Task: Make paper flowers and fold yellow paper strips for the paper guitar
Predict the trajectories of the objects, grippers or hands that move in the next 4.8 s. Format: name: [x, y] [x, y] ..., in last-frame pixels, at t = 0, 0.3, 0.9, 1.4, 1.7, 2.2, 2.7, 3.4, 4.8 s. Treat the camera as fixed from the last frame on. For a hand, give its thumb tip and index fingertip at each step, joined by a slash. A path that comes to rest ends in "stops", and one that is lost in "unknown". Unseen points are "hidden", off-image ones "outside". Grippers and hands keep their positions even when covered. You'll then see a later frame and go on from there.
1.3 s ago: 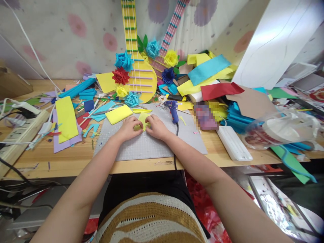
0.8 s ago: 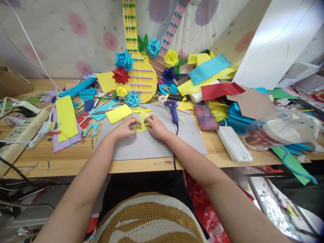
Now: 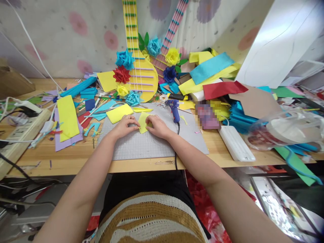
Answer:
left hand: [139, 127]/[139, 126] [142, 129]/[140, 129] [142, 127]/[140, 128] [142, 127]/[140, 128] [142, 127]/[141, 126] [143, 130]/[141, 127] [142, 129]/[142, 127] [136, 127]/[141, 127] [145, 131]/[141, 128]

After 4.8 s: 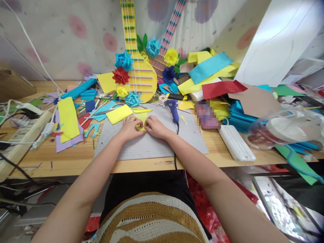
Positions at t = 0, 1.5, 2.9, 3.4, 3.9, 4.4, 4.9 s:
left hand: [145, 131]/[141, 129] [129, 124]/[137, 116] [133, 126]/[139, 113] [133, 127]/[142, 117] [137, 127]/[145, 121] [141, 127]/[144, 118] [140, 127]/[143, 120]
right hand: [146, 127]/[145, 127] [142, 127]/[140, 115] [140, 134]/[144, 120] [149, 121]/[146, 123] [149, 125]/[144, 125] [147, 124]/[145, 120] [147, 124]/[146, 120]

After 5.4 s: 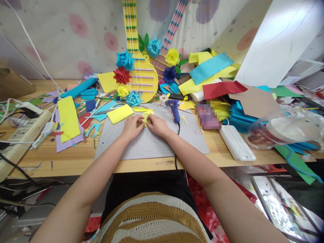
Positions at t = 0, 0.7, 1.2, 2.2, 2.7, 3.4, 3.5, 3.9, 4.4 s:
left hand: [143, 124]/[144, 120] [145, 126]/[145, 125] [146, 127]/[145, 125] [135, 125]/[142, 121] [146, 127]/[147, 128] [148, 126]/[147, 126] [148, 126]/[147, 126] [148, 126]/[148, 126] [149, 128]/[147, 126]
right hand: [147, 123]/[147, 121] [147, 124]/[147, 122] [155, 122]/[150, 120] [151, 124]/[147, 122] [153, 124]/[149, 125] stops

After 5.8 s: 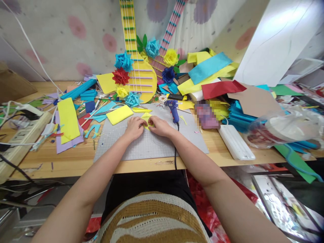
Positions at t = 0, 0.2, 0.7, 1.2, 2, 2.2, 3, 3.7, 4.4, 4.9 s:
left hand: [141, 126]/[147, 126] [138, 126]/[145, 122] [137, 127]/[142, 115] [140, 127]/[144, 117] [139, 125]/[142, 120] [140, 124]/[142, 119] [140, 123]/[141, 115] [141, 123]/[142, 124] [139, 123]/[142, 123] [134, 125]/[140, 118]
right hand: [150, 127]/[149, 124] [146, 131]/[148, 125] [157, 123]/[151, 122] [155, 122]/[152, 123] [153, 124]/[151, 124] [151, 123]/[151, 124] [152, 122]/[150, 119] [151, 121]/[150, 121] [153, 122]/[150, 120] [155, 121]/[151, 121]

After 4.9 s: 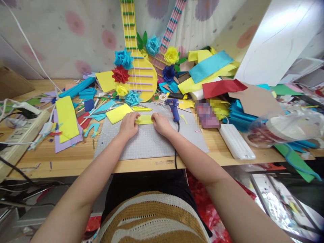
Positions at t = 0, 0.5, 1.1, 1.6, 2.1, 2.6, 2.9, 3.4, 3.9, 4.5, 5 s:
left hand: [134, 124]/[140, 117] [134, 124]/[139, 115] [135, 124]/[139, 113] [135, 125]/[141, 112] [135, 128]/[144, 116] [135, 125]/[139, 111] [138, 124]/[140, 112] [138, 122]/[138, 113] [138, 121]/[138, 112] [139, 122]/[141, 123] [143, 122]/[141, 123]
right hand: [155, 120]/[151, 120] [152, 124]/[148, 123] [155, 121]/[150, 117] [141, 130]/[141, 119] [156, 120]/[151, 115] [149, 122]/[147, 123] [151, 122]/[148, 120] [151, 120]/[149, 117] [149, 119]/[149, 117] [149, 119]/[149, 118] [148, 121]/[149, 119]

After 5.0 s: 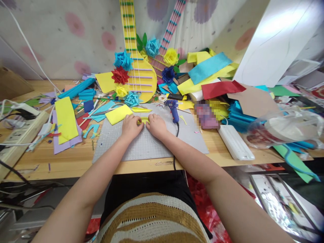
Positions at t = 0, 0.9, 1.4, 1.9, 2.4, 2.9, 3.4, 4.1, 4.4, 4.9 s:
left hand: [143, 123]/[141, 123] [136, 123]/[140, 123] [139, 118]/[137, 118] [138, 121]/[137, 121] [135, 121]/[137, 123] [139, 120]/[139, 122] [142, 124]/[141, 124] [143, 128]/[142, 126] [144, 127]/[144, 124] [149, 124]/[146, 126]
right hand: [147, 122]/[149, 120] [157, 120]/[154, 116] [151, 120]/[151, 118] [153, 121]/[149, 118] [149, 122]/[148, 123] [148, 124]/[147, 123] [147, 125]/[147, 124] [149, 127]/[146, 123] [149, 125]/[144, 120] [146, 120]/[150, 113]

